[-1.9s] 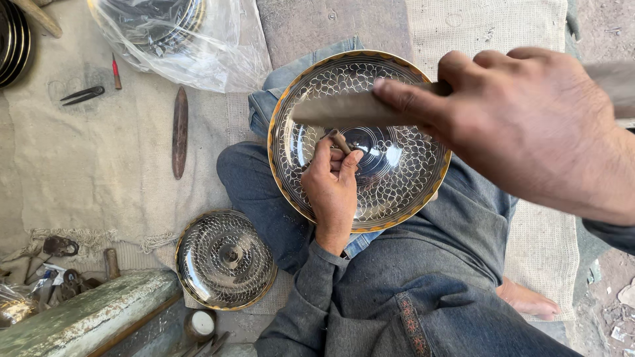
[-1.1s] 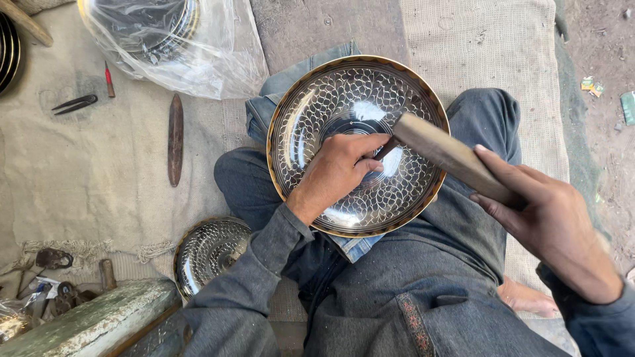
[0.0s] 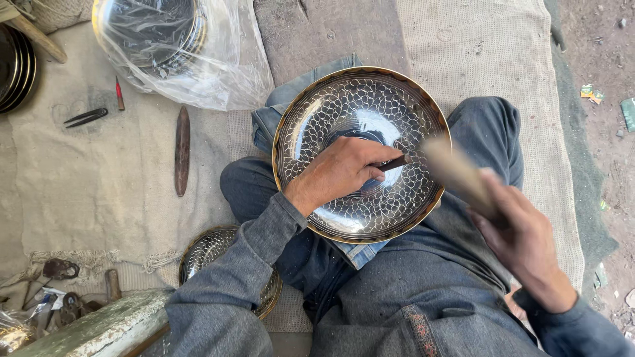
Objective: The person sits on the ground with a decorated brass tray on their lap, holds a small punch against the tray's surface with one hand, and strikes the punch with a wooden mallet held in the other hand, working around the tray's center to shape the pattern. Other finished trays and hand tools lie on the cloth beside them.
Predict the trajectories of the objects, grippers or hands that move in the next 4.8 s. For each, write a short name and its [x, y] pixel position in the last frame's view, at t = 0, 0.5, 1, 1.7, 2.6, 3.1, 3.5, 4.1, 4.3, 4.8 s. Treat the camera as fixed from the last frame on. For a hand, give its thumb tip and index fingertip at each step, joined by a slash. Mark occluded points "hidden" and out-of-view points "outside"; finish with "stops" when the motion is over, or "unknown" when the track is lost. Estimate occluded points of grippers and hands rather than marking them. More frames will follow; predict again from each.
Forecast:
small metal punch: [393, 164] [374, 153] [342, 159] [336, 170] [344, 163] [375, 159] [403, 179] [395, 172] [394, 168] [391, 167]
flat wooden mallet stick: [474, 190] [470, 153] [441, 115] [443, 111] [448, 123] [482, 159] [478, 215] [485, 215] [499, 211] [477, 197]
left hand: [386, 176]/[404, 154] [379, 165]/[380, 140] [357, 165]/[345, 155] [354, 171]/[341, 172] [361, 171]/[349, 162] [381, 177]/[379, 148] [394, 190]/[414, 173] [388, 186]/[404, 166] [386, 182]/[402, 164] [385, 181]/[399, 161]
right hand: [473, 221]/[485, 176] [462, 183]/[465, 133] [438, 146]/[396, 91] [442, 150]/[400, 106] [455, 144]/[401, 119] [495, 199]/[476, 146] [475, 251]/[489, 200] [475, 239]/[501, 196] [478, 228]/[520, 184] [468, 224]/[483, 176]

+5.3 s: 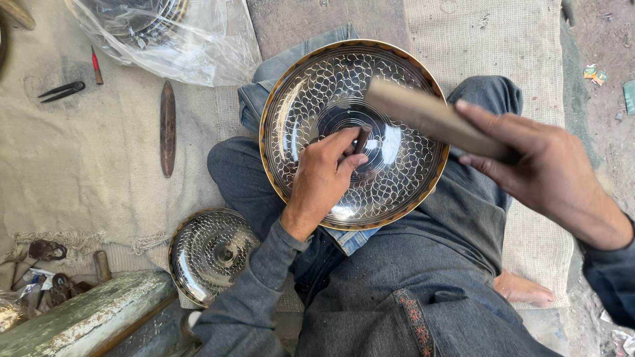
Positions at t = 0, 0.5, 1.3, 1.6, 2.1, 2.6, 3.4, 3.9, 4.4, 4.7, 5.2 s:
small metal punch: [361, 142] [332, 149] [273, 143] [297, 167] [355, 148] [407, 145] [378, 125] [347, 136] [369, 128] [374, 127] [396, 134]
flat wooden mallet stick: [464, 133] [432, 104] [454, 139] [456, 171] [485, 105] [492, 179] [489, 117] [464, 97] [474, 87] [486, 107] [515, 137]
left hand: [366, 157]/[366, 131] [349, 157]/[336, 149] [296, 144]/[278, 141] [316, 164]/[299, 159] [367, 161]/[367, 137] [395, 156]/[423, 138] [385, 143]/[385, 111] [367, 141]/[349, 132] [380, 142]/[369, 115] [383, 143]/[375, 112] [396, 152]/[405, 119]
right hand: [464, 170]/[462, 116] [434, 143]/[399, 93] [448, 179]/[451, 103] [431, 203]/[447, 170] [452, 147]/[485, 101] [475, 198]/[519, 160] [474, 162]/[472, 106] [448, 131]/[413, 86] [476, 127]/[453, 64] [494, 145]/[482, 81] [497, 183]/[524, 118]

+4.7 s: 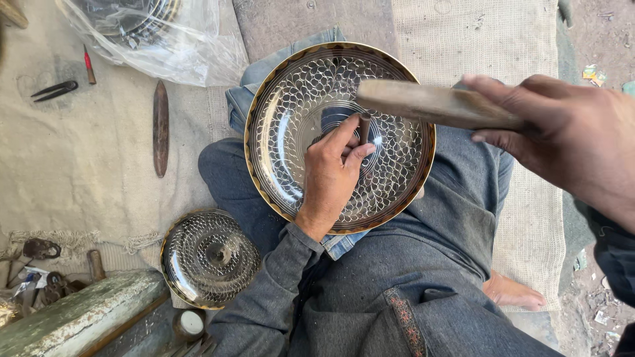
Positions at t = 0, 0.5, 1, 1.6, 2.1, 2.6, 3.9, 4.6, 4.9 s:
small metal punch: [364, 130] [386, 137] [402, 162] [292, 80] [338, 224] [273, 158] [318, 149] [359, 138] [379, 148]
flat wooden mallet stick: [476, 111] [505, 142] [467, 204] [463, 211] [463, 178] [472, 142] [426, 104] [465, 134] [497, 163]
left hand: [373, 146]/[366, 114] [386, 155]/[395, 122] [388, 173]/[414, 154] [304, 100]/[303, 64] [356, 230]/[344, 214] [296, 159]/[279, 146] [339, 149]/[320, 149] [364, 155]/[363, 127] [373, 163]/[389, 140]
right hand: [484, 150]/[472, 85] [486, 188]/[514, 122] [465, 229]/[496, 193] [443, 231]/[480, 185] [438, 202]/[476, 157] [441, 182]/[471, 129] [412, 125]/[339, 99] [475, 166]/[459, 105] [467, 191]/[490, 151]

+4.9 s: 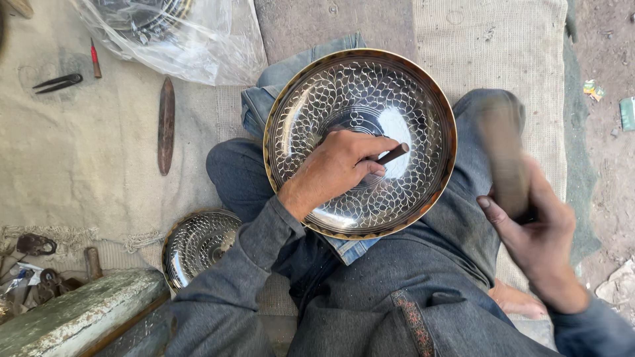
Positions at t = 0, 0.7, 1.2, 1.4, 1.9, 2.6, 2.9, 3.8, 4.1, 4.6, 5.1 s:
small metal punch: [392, 155] [394, 159] [388, 151] [378, 145] [342, 143] [332, 153] [332, 161] [340, 156] [362, 153] [392, 164] [401, 187]
flat wooden mallet stick: [508, 174] [492, 199] [477, 179] [475, 159] [454, 117] [460, 105] [450, 110] [461, 119] [464, 121] [492, 187] [469, 219]
left hand: [385, 169]/[402, 146] [382, 174]/[402, 155] [379, 167]/[393, 146] [378, 160]/[385, 135] [358, 156]/[347, 139] [349, 158]/[337, 152] [351, 165]/[336, 158] [356, 165]/[345, 158] [371, 168]/[364, 144] [387, 180]/[399, 156] [384, 183]/[409, 179]
right hand: [477, 200]/[502, 161] [464, 217]/[499, 176] [468, 200]/[489, 148] [465, 184]/[475, 130] [452, 154]/[422, 102] [435, 140]/[390, 101] [428, 147]/[382, 93] [456, 148]/[399, 114] [464, 165]/[448, 103] [470, 227]/[487, 170] [458, 242]/[493, 201]

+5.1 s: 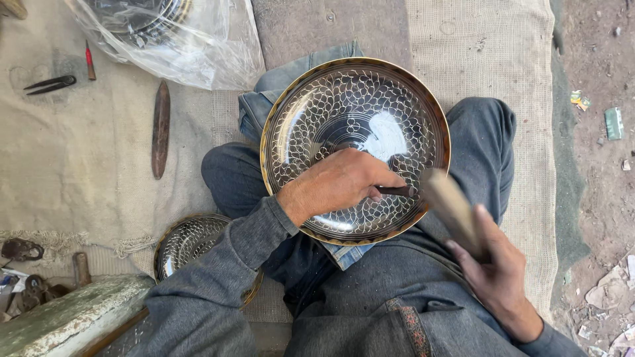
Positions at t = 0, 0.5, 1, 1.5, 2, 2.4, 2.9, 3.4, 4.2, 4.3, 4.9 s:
small metal punch: [396, 191] [378, 161] [388, 173] [375, 160] [349, 154] [324, 166] [288, 160] [356, 215] [405, 169] [404, 171] [389, 148]
flat wooden mallet stick: [462, 224] [484, 204] [469, 206] [477, 155] [465, 141] [459, 128] [448, 159] [450, 139] [491, 210] [463, 210] [500, 156]
left hand: [379, 188]/[404, 184] [373, 179]/[389, 154] [375, 183]/[399, 166] [371, 177]/[382, 149] [358, 167]/[348, 141] [342, 170]/[327, 169] [310, 163]/[287, 152] [371, 219]/[354, 201] [389, 180]/[419, 165] [390, 182]/[420, 164] [388, 164]/[399, 133]
right hand: [452, 246]/[485, 206] [459, 232]/[499, 185] [456, 223]/[484, 183] [459, 202]/[478, 146] [451, 168]/[423, 117] [425, 150]/[363, 119] [448, 199]/[436, 123] [433, 177]/[463, 128] [464, 223]/[513, 193] [457, 226]/[490, 197] [470, 205]/[491, 151]

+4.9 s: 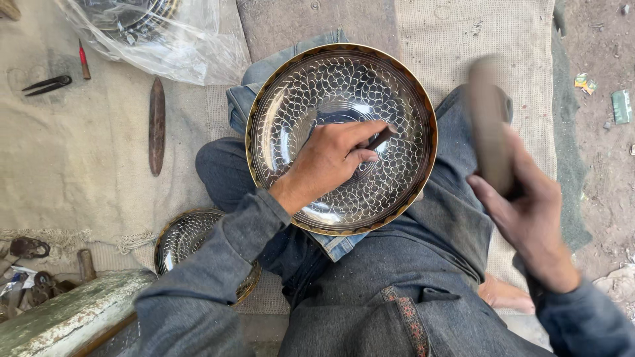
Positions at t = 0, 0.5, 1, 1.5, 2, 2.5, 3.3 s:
small metal punch: [380, 139] [336, 142] [356, 137] [363, 135] [389, 152] [319, 111] [238, 141]
flat wooden mallet stick: [493, 144] [452, 113] [459, 100] [469, 131] [499, 177] [491, 199] [492, 172]
left hand: [379, 155]/[390, 123] [353, 148]/[339, 138] [367, 150]/[356, 122] [372, 154]/[364, 121] [386, 171]/[400, 140] [326, 124]/[327, 98] [247, 135]/[230, 120]
right hand: [464, 194]/[485, 139] [433, 139]/[400, 86] [460, 136]/[441, 74] [474, 175]/[464, 113] [470, 205]/[500, 156] [463, 207]/[497, 172] [468, 153]/[478, 153]

